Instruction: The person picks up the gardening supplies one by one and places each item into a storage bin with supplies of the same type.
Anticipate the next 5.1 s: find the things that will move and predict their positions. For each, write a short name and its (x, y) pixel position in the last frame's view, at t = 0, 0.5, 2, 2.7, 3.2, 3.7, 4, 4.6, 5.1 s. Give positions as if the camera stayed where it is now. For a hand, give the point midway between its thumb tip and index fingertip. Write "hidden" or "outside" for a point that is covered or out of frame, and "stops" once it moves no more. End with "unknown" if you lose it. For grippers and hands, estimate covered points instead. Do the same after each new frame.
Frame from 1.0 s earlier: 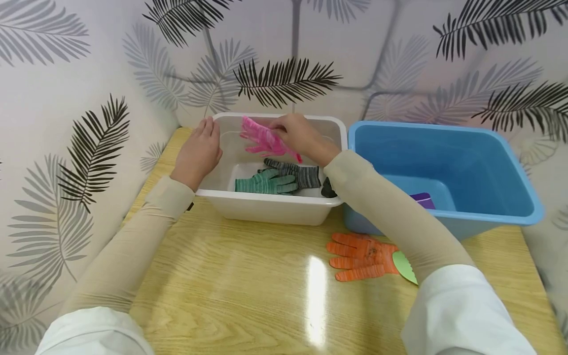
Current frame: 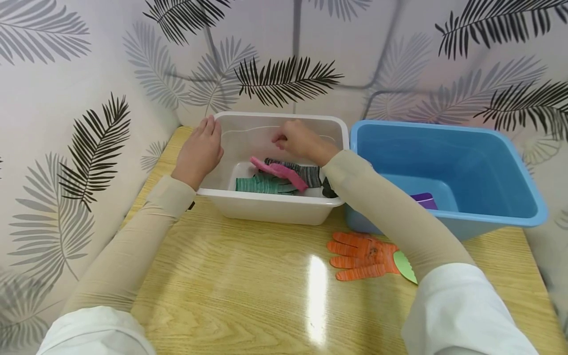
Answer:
right hand: (277, 146) (278, 147) (329, 143) (370, 225) (371, 255) (373, 264) (372, 264) (375, 259) (377, 254)

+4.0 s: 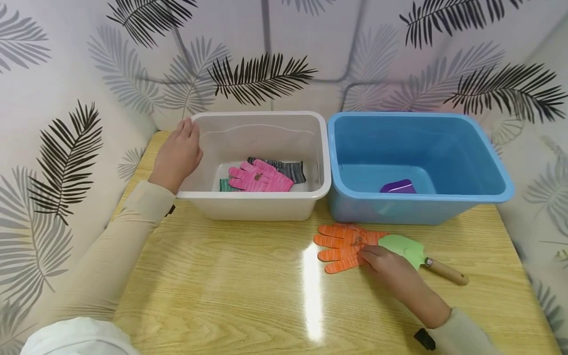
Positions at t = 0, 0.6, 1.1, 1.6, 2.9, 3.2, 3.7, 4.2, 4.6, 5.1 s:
orange glove: (349, 247) (348, 246) (349, 243) (349, 237) (340, 242) (341, 245) (358, 207) (359, 151) (336, 113) (292, 99)
right hand: (357, 253) (360, 248) (361, 243) (365, 233) (352, 240) (356, 240) (375, 208) (377, 159) (356, 125) (308, 106)

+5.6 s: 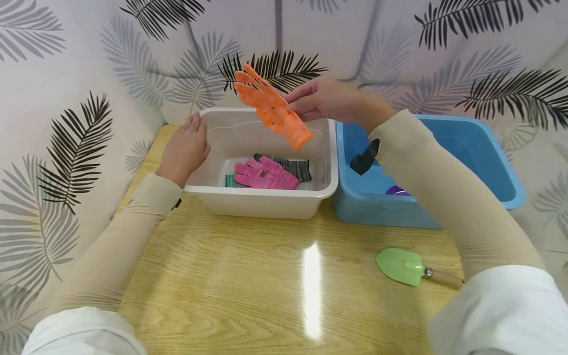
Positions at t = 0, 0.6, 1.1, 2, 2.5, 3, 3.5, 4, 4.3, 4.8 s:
orange glove: (272, 108) (259, 124) (254, 132) (260, 148) (261, 175) stops
right hand: (287, 112) (273, 125) (267, 134) (269, 146) (269, 147) (268, 148) (261, 139) (297, 111) (364, 107) (475, 120)

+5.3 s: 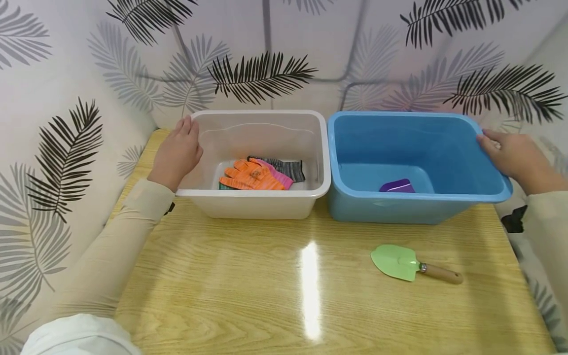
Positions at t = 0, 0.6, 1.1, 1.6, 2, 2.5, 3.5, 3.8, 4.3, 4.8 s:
left hand: (205, 136) (205, 136) (205, 135) (203, 130) (241, 135) (354, 190) (441, 274) (429, 269) (421, 267) (418, 269)

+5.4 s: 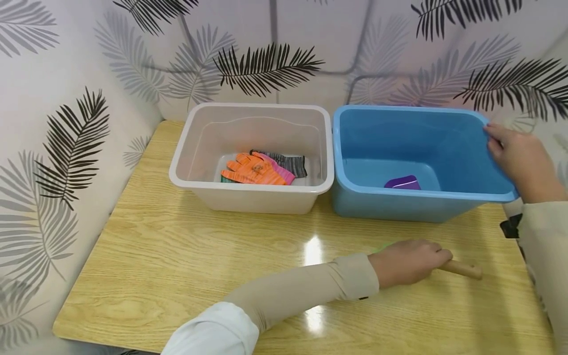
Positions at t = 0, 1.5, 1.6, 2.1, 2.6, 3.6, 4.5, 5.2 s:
green trowel with wooden handle: (430, 259) (441, 178) (434, 173) (433, 145) (445, 99) (406, 120) (395, 144) (390, 159)
left hand: (428, 259) (440, 171) (436, 163) (432, 132) (434, 96) (404, 120) (399, 140) (397, 136)

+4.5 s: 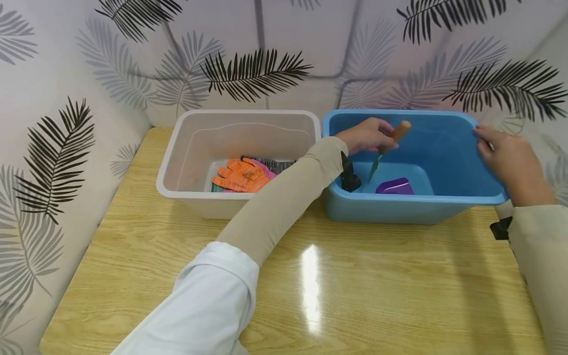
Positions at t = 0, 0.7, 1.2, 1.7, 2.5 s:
green trowel with wooden handle: (384, 149) (380, 163) (374, 163) (364, 178) (364, 178)
left hand: (389, 144) (387, 139) (388, 127) (390, 117) (401, 106)

